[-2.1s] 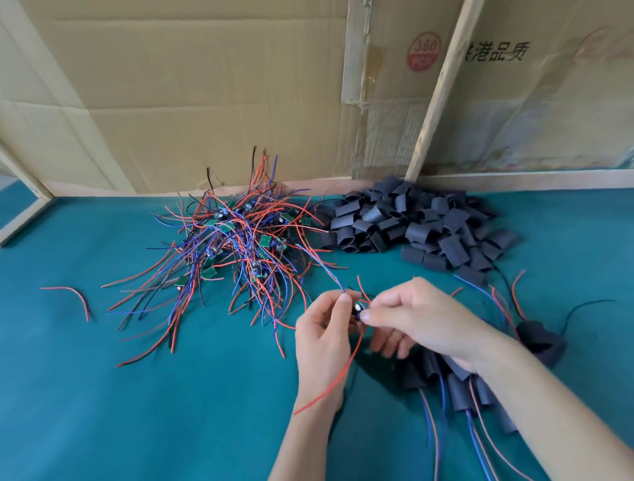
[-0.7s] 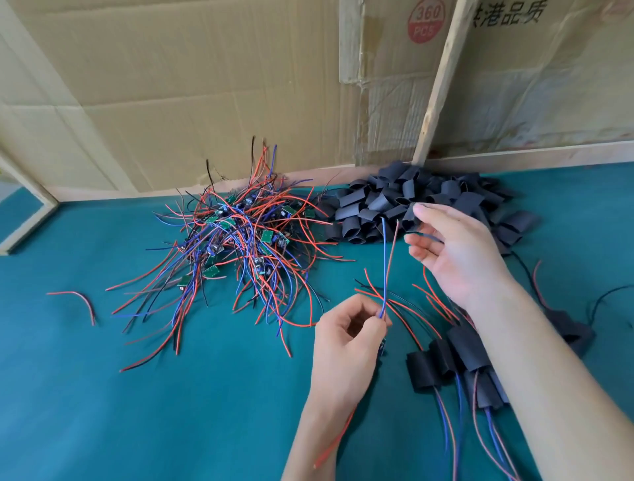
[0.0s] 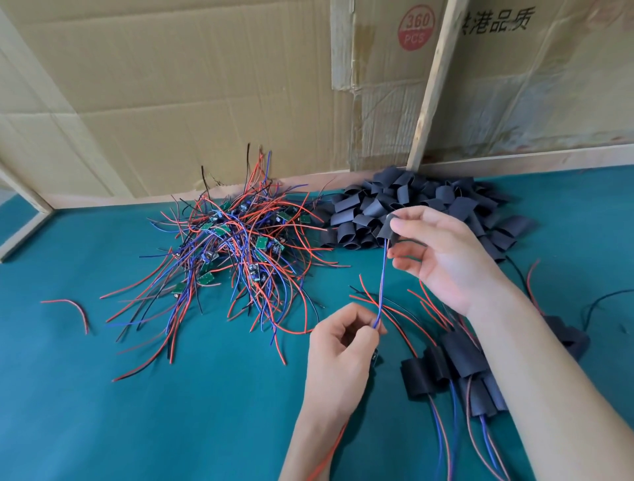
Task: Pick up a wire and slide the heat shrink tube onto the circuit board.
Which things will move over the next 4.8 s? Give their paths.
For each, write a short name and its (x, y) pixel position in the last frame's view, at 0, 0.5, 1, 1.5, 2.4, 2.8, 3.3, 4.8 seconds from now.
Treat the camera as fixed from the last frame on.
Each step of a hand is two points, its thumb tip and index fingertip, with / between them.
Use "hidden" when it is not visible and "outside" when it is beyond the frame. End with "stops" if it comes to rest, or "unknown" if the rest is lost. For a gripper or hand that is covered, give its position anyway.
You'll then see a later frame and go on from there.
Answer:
small circuit board with wires: (374, 357) (351, 332) (362, 298) (359, 298) (393, 335) (403, 344) (416, 356) (416, 356)
black heat shrink tube: (389, 228) (357, 279) (372, 260) (359, 292) (393, 333) (403, 343) (416, 356) (416, 356)
left hand: (371, 340)/(383, 339) (352, 304)/(365, 306) (359, 312)/(363, 302) (356, 308)/(348, 311) (392, 330)/(394, 327) (403, 344)/(397, 346) (349, 318)/(362, 310) (366, 317)/(380, 311)
right hand: (395, 227)/(393, 222) (352, 282)/(351, 272) (368, 262)/(370, 252) (348, 287)/(357, 290) (374, 291)/(384, 302) (316, 309)/(284, 280) (341, 269)/(331, 274) (369, 257)/(361, 245)

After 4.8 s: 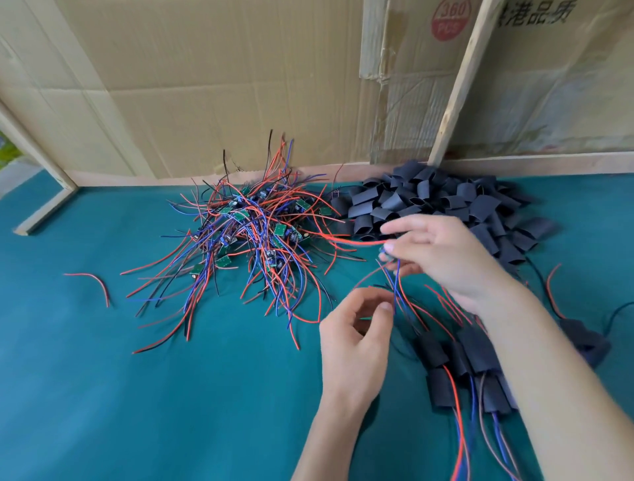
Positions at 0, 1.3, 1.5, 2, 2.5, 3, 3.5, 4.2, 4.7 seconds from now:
small circuit board with wires: (388, 250) (369, 320) (367, 320) (353, 319) (355, 320) (368, 325) (367, 325) (366, 324) (348, 311)
black heat shrink tube: hidden (460, 261) (447, 252) (357, 293) (383, 277) (441, 202) (455, 205) (405, 231) (359, 274)
left hand: (383, 308)/(398, 302) (373, 302)/(385, 294) (369, 300)/(381, 294) (355, 301)/(365, 294) (355, 298)/(366, 295) (368, 306)/(384, 304) (367, 304)/(382, 303) (367, 304)/(379, 299) (362, 296)/(365, 292)
right hand: (389, 249)/(381, 236) (456, 267)/(452, 254) (434, 255)/(445, 251) (350, 306)/(364, 295) (372, 282)/(382, 254) (440, 189)/(453, 193) (463, 195)/(472, 195) (404, 221)/(417, 203) (357, 263)/(367, 238)

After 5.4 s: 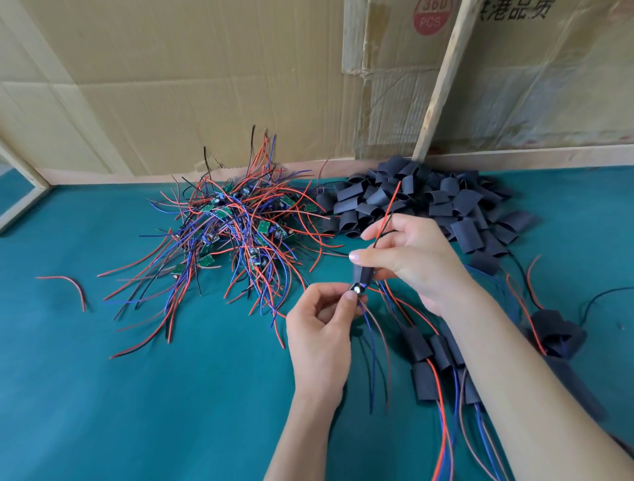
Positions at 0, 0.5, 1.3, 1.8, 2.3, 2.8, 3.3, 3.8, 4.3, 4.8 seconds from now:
small circuit board with wires: (358, 290) (353, 288) (376, 357) (368, 356) stops
black heat shrink tube: (363, 273) (353, 285) (376, 355) (368, 356) stops
small circuit board with wires: hidden hidden hidden hidden hidden hidden hidden (291, 273) (326, 285) (334, 285)
black heat shrink tube: hidden hidden hidden hidden (337, 262) (316, 250) (329, 233) (320, 258) (353, 260) (351, 287)
left hand: (348, 293)/(352, 292) (341, 289)/(344, 297) (362, 312)/(372, 307) (336, 317)/(318, 300) (336, 316)/(326, 298) (333, 304)/(328, 274) (312, 299)/(329, 293) (291, 279)/(316, 281) (332, 300)/(345, 271) (341, 290)/(358, 276)
right hand: (350, 256)/(363, 240) (338, 270)/(359, 279) (400, 253)/(400, 236) (405, 253)/(409, 229) (344, 271)/(340, 281) (315, 276)/(309, 260) (337, 261)/(332, 248) (344, 283)/(332, 272) (364, 250)/(375, 268) (349, 308)/(365, 292)

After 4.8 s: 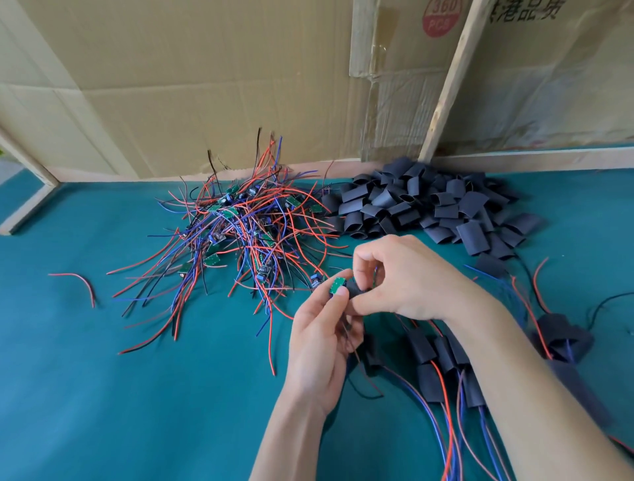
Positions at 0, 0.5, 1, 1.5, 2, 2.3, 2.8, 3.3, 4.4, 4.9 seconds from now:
small circuit board with wires: (338, 286) (335, 283) (327, 280) (343, 282) (363, 289) (355, 288) (350, 284) (350, 285) (344, 338) (404, 356)
black heat shrink tube: (355, 288) (356, 286) (354, 285) (362, 262) (375, 269) (368, 274) (366, 269) (360, 278) (344, 338) (404, 356)
left hand: (345, 291)/(362, 277) (335, 282)/(357, 281) (325, 280)/(358, 276) (346, 284)/(361, 282) (358, 290)/(376, 282) (353, 285)/(373, 273) (343, 279)/(363, 267) (337, 280)/(362, 267) (295, 294)/(318, 288) (325, 313)/(329, 284)
right hand: (353, 309)/(369, 292) (352, 301)/(344, 289) (351, 302)/(336, 288) (369, 245)/(360, 240) (378, 251)/(370, 250) (372, 258)/(367, 254) (371, 255)/(368, 252) (366, 265)/(362, 262) (332, 319)/(338, 321) (371, 350)/(384, 331)

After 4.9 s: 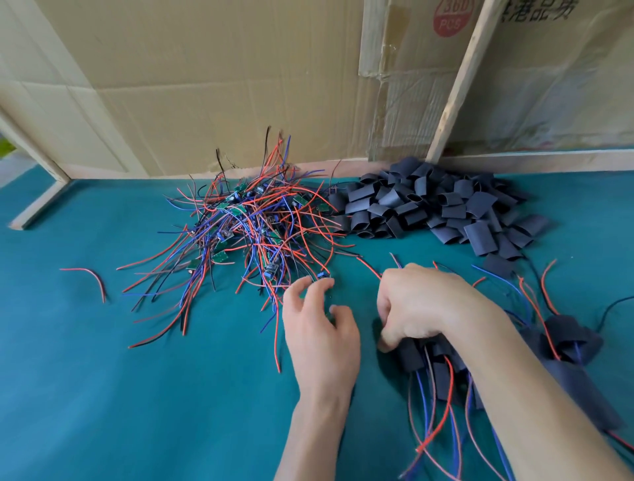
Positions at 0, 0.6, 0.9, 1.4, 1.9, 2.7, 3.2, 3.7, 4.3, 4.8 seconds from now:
small circuit board with wires: (323, 277) (339, 281) (366, 248) (358, 300) (372, 316) (356, 315) (349, 323) (348, 332) (351, 335) (346, 319)
black heat shrink tube: (498, 266) (498, 266) (498, 266) (498, 266) (494, 260) (358, 273) (333, 280) (364, 252) (349, 236) (368, 244)
left hand: (332, 310)/(336, 282) (358, 311)/(367, 276) (346, 307)/(349, 302) (348, 275)/(367, 273) (369, 290)/(381, 287) (341, 279)/(352, 298) (328, 281)/(365, 304) (337, 284)/(346, 328) (348, 293)/(354, 333) (339, 291)/(343, 266)
right hand: (377, 348)/(390, 329) (342, 266)/(339, 273) (373, 241)/(363, 241) (347, 286)/(337, 285) (476, 276)/(477, 264) (356, 272)/(353, 267) (335, 287)/(336, 277) (367, 254)/(378, 253) (356, 231)/(368, 233) (363, 242)/(377, 237)

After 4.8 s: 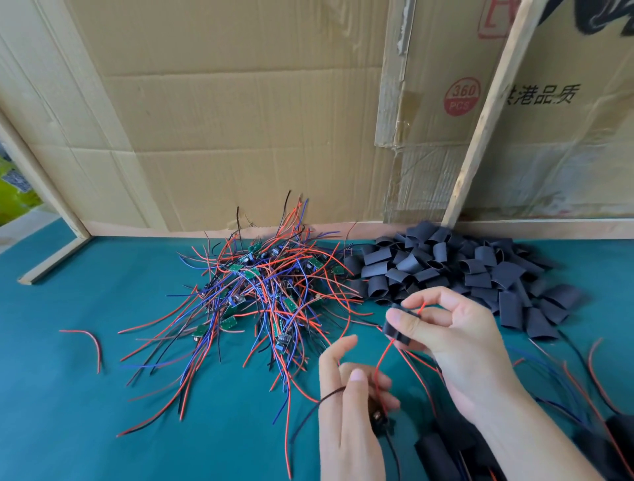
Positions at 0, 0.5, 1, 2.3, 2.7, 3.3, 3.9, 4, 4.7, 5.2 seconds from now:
small circuit board with wires: (377, 419) (387, 419) hidden (372, 405) (392, 417) (369, 389) (377, 357) (377, 357) (389, 372) (402, 449)
black heat shrink tube: (399, 325) (402, 318) (381, 318) (382, 353) (437, 298) (387, 355) (387, 340) (387, 341) (390, 369) (402, 449)
left hand: (365, 378)/(367, 343) (206, 403)/(225, 407) (390, 381)/(395, 369) (386, 368)/(391, 405) (411, 392)/(427, 392) (387, 371)/(383, 375) (370, 371)/(373, 378) (369, 370)/(372, 377) (372, 388)/(381, 387) (355, 388)/(358, 376)
right hand: (389, 317)/(404, 311) (395, 309)/(407, 306) (377, 311)/(383, 307) (369, 352)/(373, 332) (434, 291)/(436, 282) (372, 352)/(379, 338) (372, 323)/(391, 332) (370, 324)/(394, 336) (370, 354)/(399, 360) (346, 361)/(339, 373)

